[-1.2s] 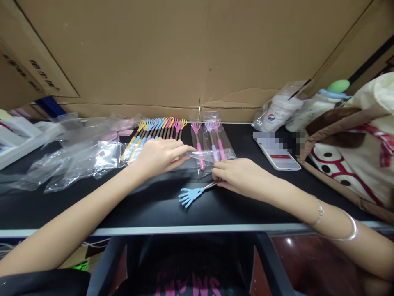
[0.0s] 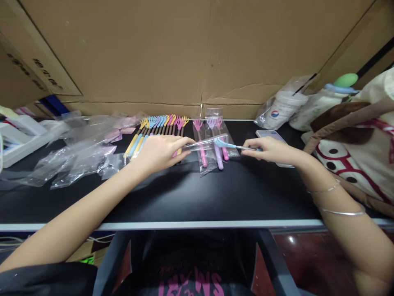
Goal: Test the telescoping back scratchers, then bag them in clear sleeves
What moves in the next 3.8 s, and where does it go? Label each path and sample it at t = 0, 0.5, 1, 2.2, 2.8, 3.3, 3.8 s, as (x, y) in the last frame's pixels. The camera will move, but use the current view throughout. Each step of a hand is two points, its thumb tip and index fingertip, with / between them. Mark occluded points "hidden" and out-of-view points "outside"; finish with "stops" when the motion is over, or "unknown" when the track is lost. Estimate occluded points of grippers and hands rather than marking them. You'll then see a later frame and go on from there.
light blue back scratcher: (243, 148) (237, 155) (229, 157) (223, 161) (218, 161) (217, 162) (215, 163)
clear plastic sleeve: (179, 153) (178, 154) (179, 157) (179, 162) (180, 165) stops
left hand: (189, 151)/(190, 144) (190, 155)/(191, 146) (192, 159)/(194, 149) (196, 165)/(197, 151) (200, 170)/(203, 154) (202, 170)/(206, 157) (202, 167)/(207, 157)
right hand: (241, 154)/(246, 156) (238, 160)/(239, 162) (234, 163)/(234, 163) (227, 165)/(227, 165) (225, 163)/(225, 164) (225, 163)/(224, 162) (224, 166)/(226, 165)

